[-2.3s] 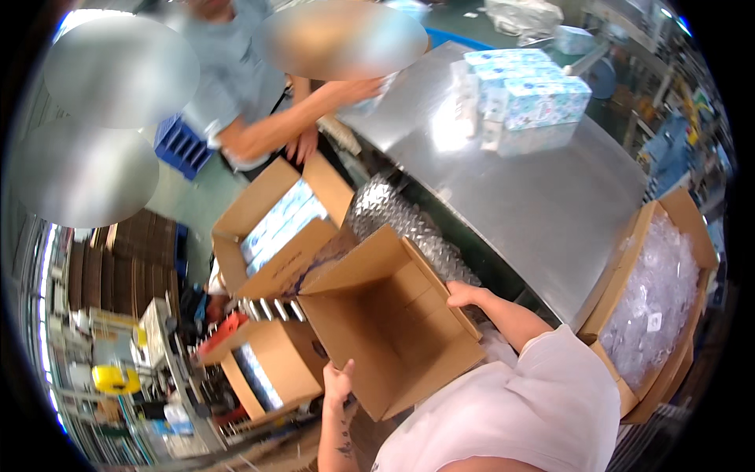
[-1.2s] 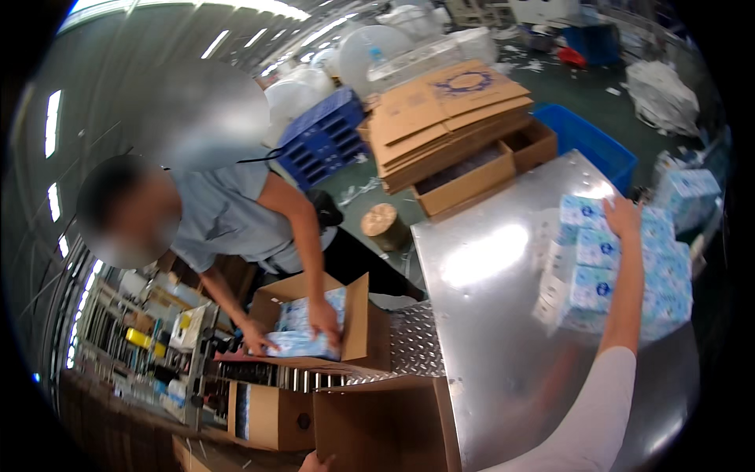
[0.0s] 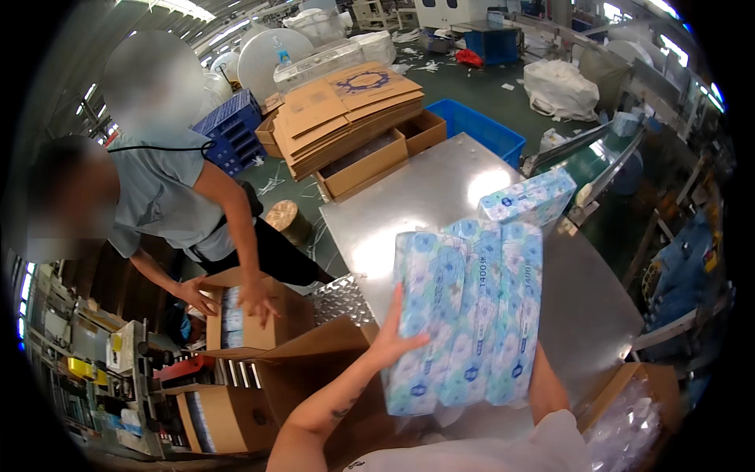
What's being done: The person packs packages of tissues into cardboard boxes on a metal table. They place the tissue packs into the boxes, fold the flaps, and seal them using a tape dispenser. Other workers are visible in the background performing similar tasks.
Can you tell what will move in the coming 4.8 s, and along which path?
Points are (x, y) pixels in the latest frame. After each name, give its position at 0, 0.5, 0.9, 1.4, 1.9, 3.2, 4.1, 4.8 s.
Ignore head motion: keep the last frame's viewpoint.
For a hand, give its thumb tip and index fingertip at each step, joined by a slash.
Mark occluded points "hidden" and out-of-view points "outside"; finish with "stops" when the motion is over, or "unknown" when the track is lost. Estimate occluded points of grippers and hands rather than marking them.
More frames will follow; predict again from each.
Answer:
cardboard box: (324, 383) (324, 383) (324, 383) (324, 383) (324, 383) (340, 409) (338, 401) (331, 401)
bunch of three tissue packs: (466, 313) (325, 393) (330, 402) (351, 401) stops
bunch of three tissue packs: hidden hidden hidden hidden hidden (522, 242) (515, 203) (476, 227)
left hand: (427, 337)/(400, 289) (309, 453)/(286, 425) (335, 391)/(316, 378) (330, 369)/(324, 364) (359, 377)/(351, 371) (367, 471)/(383, 451) (362, 450)/(355, 435) (450, 320)/(433, 288)
right hand: (514, 305)/(498, 305) (385, 380)/(381, 375) (339, 394)/(328, 376) (340, 373)/(338, 356) (363, 389)/(356, 380) (568, 458)/(582, 442) (480, 208)/(479, 200) (426, 247)/(408, 224)

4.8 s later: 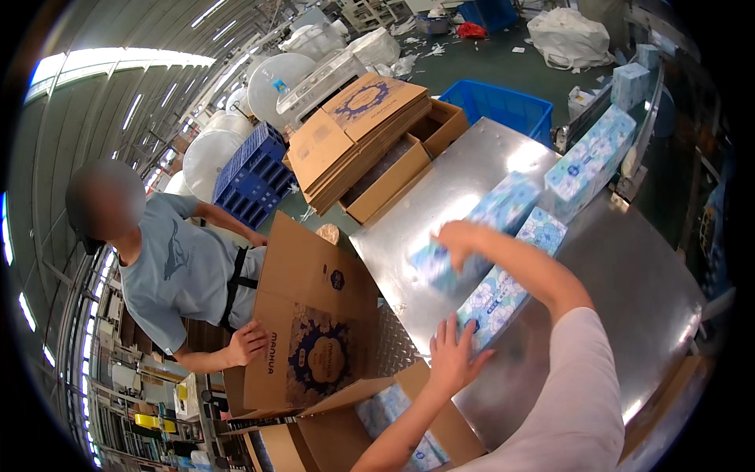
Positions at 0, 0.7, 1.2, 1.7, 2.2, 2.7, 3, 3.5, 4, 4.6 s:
cardboard box: (383, 427) (383, 427) (383, 427) (383, 427) (383, 427) (383, 427) (383, 427) (383, 427) (381, 451) (385, 452)
bunch of three tissue packs: (501, 260) (527, 343) (517, 373) (523, 378) (408, 416) (339, 465) (357, 455) (393, 448) (396, 445) (383, 453)
left hand: (492, 352)/(471, 321) (517, 390)/(489, 351) (477, 364)/(445, 329) (479, 376)/(475, 354) outside/(350, 468) (333, 452)/(309, 437) (355, 441)/(341, 433) (360, 400)/(358, 400) (414, 451)/(405, 423) (320, 437)/(318, 434)
right hand: (462, 267)/(438, 244) (528, 180)/(538, 173) (572, 229)/(584, 212) (587, 343)/(569, 341) (481, 375)/(471, 369) (378, 429)/(374, 410) (365, 445)/(358, 423) (371, 404)/(366, 392) (344, 408)/(329, 393) (407, 439)/(397, 423)

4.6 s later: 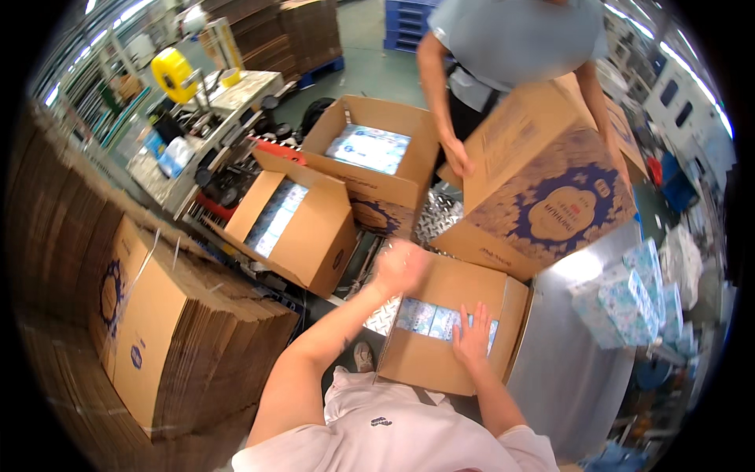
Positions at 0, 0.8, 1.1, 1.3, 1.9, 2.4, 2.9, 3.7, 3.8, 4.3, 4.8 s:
cardboard box: (451, 324) (422, 324) (412, 335) (417, 337) (389, 315) stops
bunch of three tissue packs: (442, 323) (428, 323) (413, 336) (415, 338) (392, 293) stops
cardboard box: (293, 224) (293, 224) (293, 224) (293, 224) (293, 224) (289, 222) (285, 217) (301, 200) (291, 193) (283, 187) (269, 159)
left hand: (418, 260)/(420, 254) (375, 295)/(362, 294) (370, 285)/(364, 280) (380, 288)/(369, 276) (254, 244)/(246, 228) (246, 257)/(267, 220) (266, 223)/(248, 191) (304, 170)/(297, 153) (301, 188)/(298, 167) (285, 184)/(282, 166) (282, 154)/(279, 142)
right hand: (456, 327)/(466, 307) (496, 325)/(488, 325) (459, 374)/(460, 360) (463, 366)/(475, 354) (294, 234)/(296, 215) (322, 243)/(323, 232) (321, 185)/(323, 166) (345, 228)/(357, 232) (335, 215)/(349, 216) (322, 201)/(339, 201) (296, 166)/(309, 151)

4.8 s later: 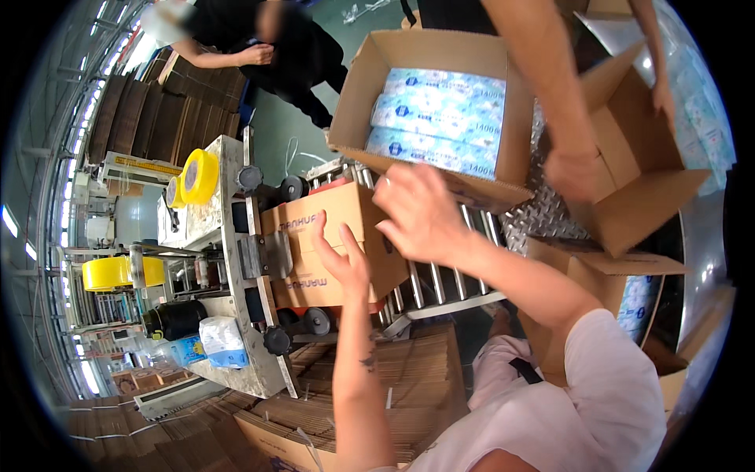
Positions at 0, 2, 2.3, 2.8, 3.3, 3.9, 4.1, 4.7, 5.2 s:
cardboard box: (596, 301) (596, 301) (596, 301) (608, 309) (615, 300) (531, 283) (429, 260) (312, 260) (352, 301)
bunch of three tissue packs: (635, 307) (635, 307) (635, 307) (631, 306) (623, 280) (541, 281) hidden hidden hidden
cardboard box: (436, 118) (351, 246) (329, 249) (420, 325) (420, 325) hidden hidden hidden hidden
left hand: (343, 226)/(322, 214) (381, 240)/(348, 224) (324, 251)/(304, 238) (563, 402)/(593, 364) (570, 313)/(558, 293) (478, 241)/(470, 249) (414, 222)/(385, 204) (370, 317)/(357, 286) (418, 457)/(388, 446)
right hand: (383, 227)/(383, 193) (441, 210)/(452, 212) (379, 225)/(389, 223) (667, 296)/(666, 292) (671, 254)/(673, 238) (603, 286)/(607, 280) (521, 244)/(527, 234) (387, 205)/(388, 204) (570, 314)/(570, 309)

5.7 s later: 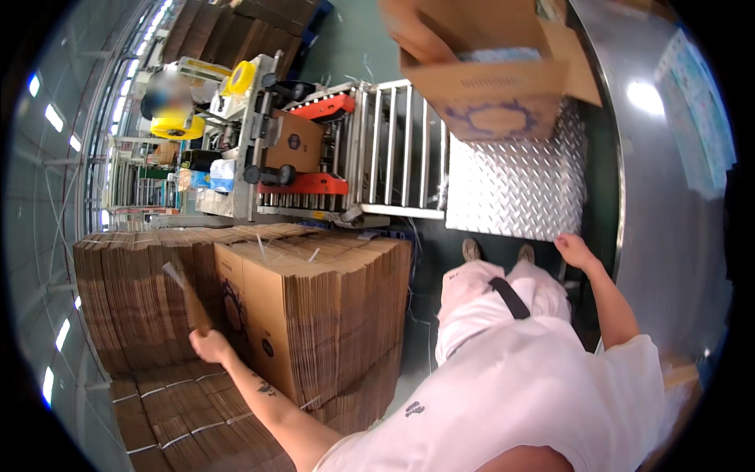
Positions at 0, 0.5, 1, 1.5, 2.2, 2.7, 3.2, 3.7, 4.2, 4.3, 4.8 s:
cardboard box: (195, 307) (288, 314) (424, 140) (453, 198) (482, 181) (506, 206) (498, 205) (533, 227) (462, 182) (479, 178) (521, 213)
right hand: (556, 243)/(558, 241) (467, 250)/(476, 184) (613, 208)/(636, 181) (578, 222)/(586, 211) (561, 250)/(567, 254) (547, 196)/(546, 171) (535, 139)/(537, 94) (651, 204)/(633, 189) (596, 228)/(572, 229) (592, 223)/(586, 231) (611, 221)/(615, 196)

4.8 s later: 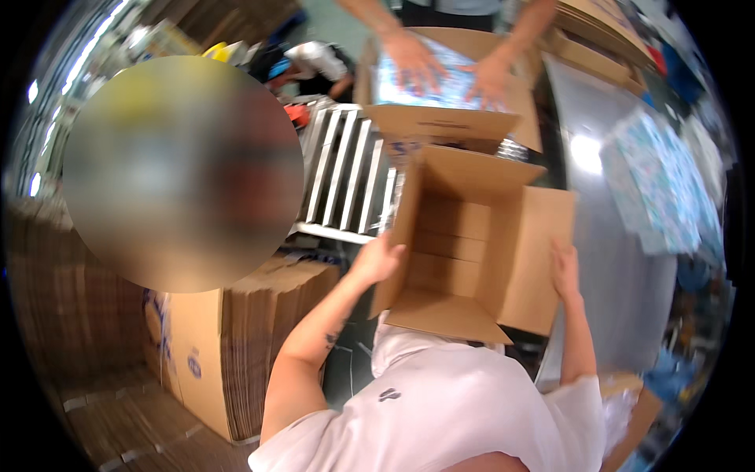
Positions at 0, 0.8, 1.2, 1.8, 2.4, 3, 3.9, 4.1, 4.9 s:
cardboard box: (466, 248) (479, 227) (470, 216) (453, 232) (505, 230) stops
bunch of three tissue packs: (655, 177) (655, 177) (651, 186) (642, 208) (618, 215) (618, 261) (503, 209) (480, 217) (464, 234)
left hand: (402, 250)/(394, 232) (448, 233)/(443, 222) (448, 230)/(428, 214) (446, 245)/(427, 228) (586, 224)/(607, 206) (635, 250)/(632, 208) (483, 274)/(470, 238) (484, 245)/(486, 200) (489, 226)/(482, 203)
right hand: (554, 258)/(558, 238) (611, 218)/(616, 210) (640, 168)/(654, 152) (672, 171)/(677, 172) (651, 161)/(648, 173) unknown

